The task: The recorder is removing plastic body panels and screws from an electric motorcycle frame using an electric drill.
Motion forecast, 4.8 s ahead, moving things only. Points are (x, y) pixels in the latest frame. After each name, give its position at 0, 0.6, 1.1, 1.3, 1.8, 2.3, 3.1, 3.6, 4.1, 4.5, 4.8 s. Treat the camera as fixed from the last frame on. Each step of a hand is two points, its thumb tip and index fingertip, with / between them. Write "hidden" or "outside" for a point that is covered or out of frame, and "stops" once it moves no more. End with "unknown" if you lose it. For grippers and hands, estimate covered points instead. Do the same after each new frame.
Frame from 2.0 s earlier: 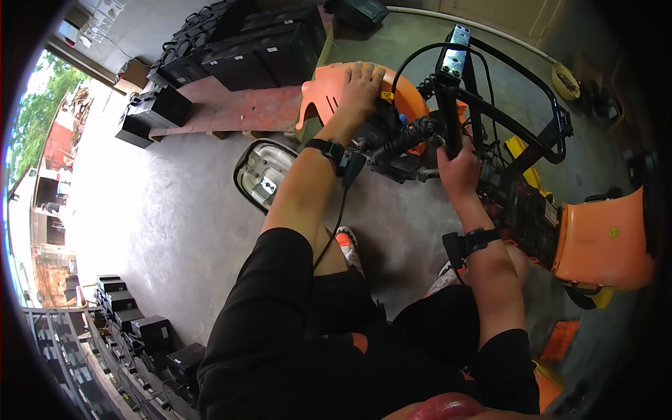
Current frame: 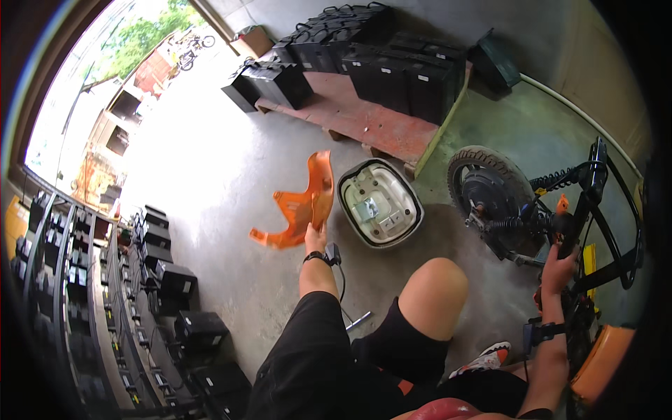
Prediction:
orange plastic rear fender: (301, 207) (310, 162) stops
black cable with blue connector and yellow tag: (573, 168) (573, 168) (572, 165) (568, 154) (567, 162) (573, 176) (593, 207) (588, 152) (564, 132) (561, 138) (557, 131)
left hand: (306, 221)/(315, 219) (341, 254)/(345, 254) (524, 212)/(521, 189) (542, 217)/(531, 189) (547, 190)/(540, 180) (560, 211)/(557, 218) (568, 227)/(565, 242) (565, 165)/(563, 174) (530, 147)/(527, 161) (528, 156)/(524, 168) (528, 148)/(520, 155)
right hand: (560, 242)/(570, 241) (556, 240)/(569, 238) (556, 267)/(566, 253) (560, 283)/(568, 272) (561, 282)/(571, 264) (564, 268)/(575, 252) (582, 272)/(591, 258) (580, 267)/(589, 254) (580, 263)/(591, 251) unknown

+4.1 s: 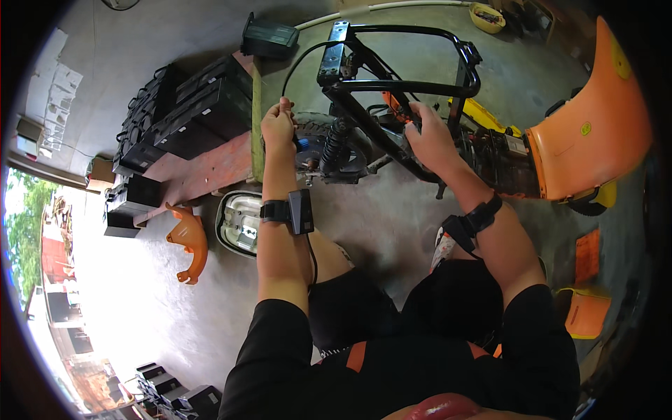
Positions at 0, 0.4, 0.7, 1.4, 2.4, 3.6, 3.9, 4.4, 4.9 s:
black cable with blue connector and yellow tag: (300, 55) (304, 60) (294, 60) (303, 58) (310, 55) (319, 54) (319, 54) (313, 54) (312, 54)
left hand: (283, 95)/(295, 104) (290, 101)/(299, 111) (281, 98)/(287, 106) (288, 99)/(294, 109) (317, 107)/(312, 99) (343, 94)/(351, 96) stops

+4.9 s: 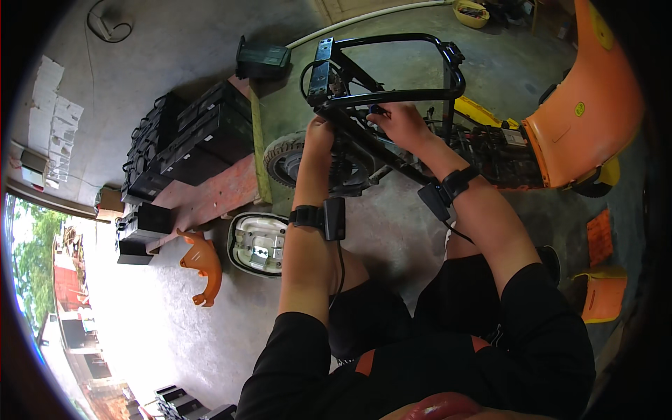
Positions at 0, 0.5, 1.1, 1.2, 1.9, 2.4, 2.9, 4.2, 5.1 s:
black cable with blue connector and yellow tag: (303, 73) (302, 74) (307, 76) (305, 76) (297, 75) (296, 73) (301, 76) (293, 85) (293, 85)
left hand: (337, 113)/(343, 110) (337, 115)/(344, 107) (338, 113)/(344, 108) (336, 112)/(342, 108) (326, 104)/(331, 104) (295, 113)/(304, 123) (300, 131)/(307, 143) (336, 146)/(331, 155) (344, 148)/(338, 156)
right hand: (371, 115)/(375, 105) (369, 114)/(377, 109) (364, 118)/(370, 122) (363, 115)/(371, 121) (365, 110)/(368, 110) (374, 102)/(377, 104) (371, 105)/(373, 108) (366, 116)/(371, 123) (369, 117)/(374, 123)

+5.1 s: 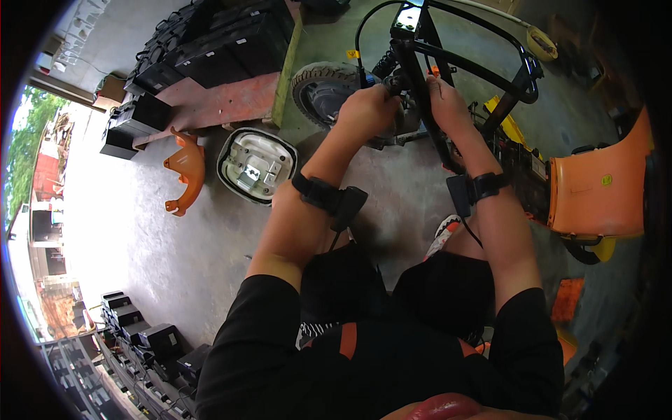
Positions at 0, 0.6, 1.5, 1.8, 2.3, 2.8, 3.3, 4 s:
left hand: (396, 94)/(384, 100) (400, 85)/(388, 91) (407, 67)/(396, 66) (418, 69)/(402, 64) (420, 73)/(397, 63) (419, 77)/(395, 64) stops
right hand: (431, 78)/(430, 86) (433, 81)/(431, 92) (517, 134)/(513, 139) (580, 173)/(574, 170) (568, 254)/(563, 252) (561, 220)/(560, 220) stops

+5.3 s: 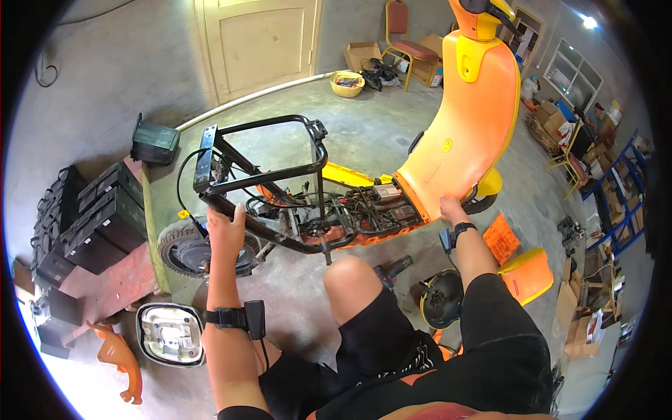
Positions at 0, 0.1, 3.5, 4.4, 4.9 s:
right hand: (440, 195)/(441, 203) (439, 197)/(441, 204) (508, 89)/(509, 77) (389, 309)/(394, 302) (392, 308)/(398, 301)

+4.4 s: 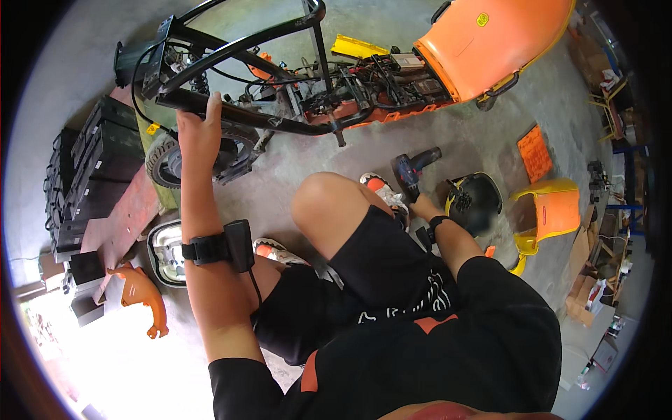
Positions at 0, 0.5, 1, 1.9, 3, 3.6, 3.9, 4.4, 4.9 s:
blue and black cordless drill: (411, 168) (411, 168) (411, 168) (411, 168) (410, 164) (312, 188) (263, 206) (197, 247) (247, 199)
small metal screwdriver bit: hidden hidden (428, 207) (426, 204) hidden hidden hidden (277, 101) (276, 147)
left hand: (218, 93)/(199, 96) (216, 95)/(193, 95) (215, 95)/(191, 96) (212, 93)/(181, 94) (226, 98)/(198, 99) (344, 172)/(317, 118) (326, 169)/(290, 123) (208, 195)/(216, 168) (260, 180)/(244, 164)
right hand: (411, 206)/(417, 198) (414, 206)/(421, 198) (426, 215)/(431, 207) (422, 208)/(425, 208) (412, 163)/(413, 161) (392, 133)/(390, 130) (309, 157)/(309, 143) (292, 107)/(276, 96) (282, 149)/(288, 142)

